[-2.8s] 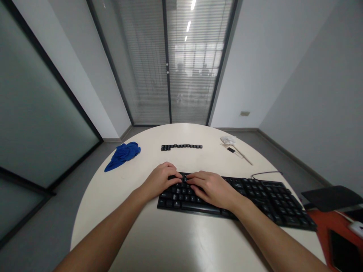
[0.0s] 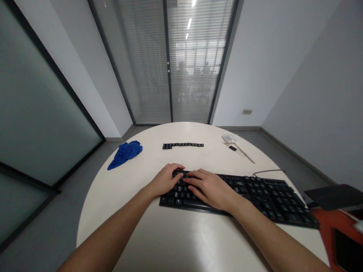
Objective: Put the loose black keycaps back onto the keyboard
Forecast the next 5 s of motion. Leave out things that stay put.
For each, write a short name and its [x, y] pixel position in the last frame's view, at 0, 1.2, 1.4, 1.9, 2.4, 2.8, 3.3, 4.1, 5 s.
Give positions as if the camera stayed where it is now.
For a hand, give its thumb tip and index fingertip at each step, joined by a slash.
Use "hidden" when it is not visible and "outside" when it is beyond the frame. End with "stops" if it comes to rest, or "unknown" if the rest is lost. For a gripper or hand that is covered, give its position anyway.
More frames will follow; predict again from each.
black keycap: [171, 148] hidden hidden [176, 161] [177, 173] [178, 176] stops
left hand: [181, 175]/[185, 169] [171, 150]/[174, 146] [172, 150]/[175, 147] [176, 161]/[178, 158] [175, 175]/[178, 173] [176, 177]/[179, 176] [174, 176]/[179, 178] [177, 172]/[180, 173] [178, 173]/[180, 170]
right hand: [190, 188]/[183, 182] [190, 188]/[183, 182] [190, 188]/[183, 182] [190, 188]/[183, 182] [190, 188]/[183, 182] [190, 189]/[183, 182] [189, 188]/[183, 182] [183, 195]/[178, 180] [181, 200]/[177, 180]

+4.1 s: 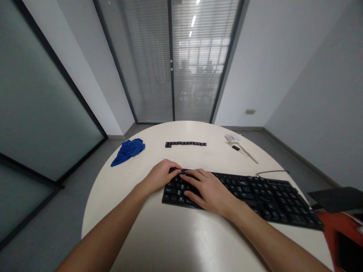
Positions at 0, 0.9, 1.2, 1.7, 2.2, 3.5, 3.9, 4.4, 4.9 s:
black keycap: [170, 147] [170, 147] [170, 147] [170, 147] [170, 147] [173, 153] [176, 168] [175, 173] [176, 175]
left hand: [180, 170]/[183, 171] [181, 171]/[183, 168] [181, 171]/[184, 168] [180, 173]/[183, 169] [166, 157]/[167, 154] [173, 154]/[176, 153] [176, 169]/[180, 168] [173, 175]/[177, 174] [173, 174]/[178, 175]

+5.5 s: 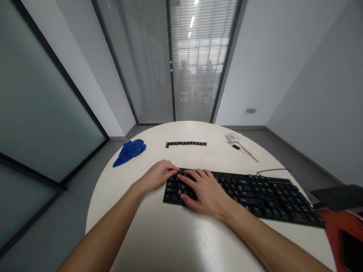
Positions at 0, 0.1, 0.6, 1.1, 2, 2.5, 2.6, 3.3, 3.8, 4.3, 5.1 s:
black keycap: [167, 147] [167, 147] [167, 147] [167, 147] [167, 147] [167, 147] [167, 147] [172, 165] [170, 172] [171, 173] [173, 173]
left hand: [176, 171]/[180, 172] [177, 171]/[180, 172] [177, 171]/[178, 167] [176, 172]/[178, 167] [165, 153]/[165, 147] [167, 149]/[168, 146] [167, 150]/[169, 148] [172, 166]/[174, 164] [171, 173]/[173, 172] [169, 173]/[171, 173] [173, 170]/[172, 170]

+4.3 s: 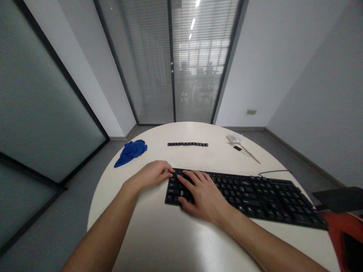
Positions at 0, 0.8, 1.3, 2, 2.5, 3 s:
left hand: [171, 174]/[173, 173] [175, 171]/[174, 171] [174, 173]/[177, 170] [170, 162]/[170, 163] [168, 156]/[168, 148] [169, 148]/[170, 144]

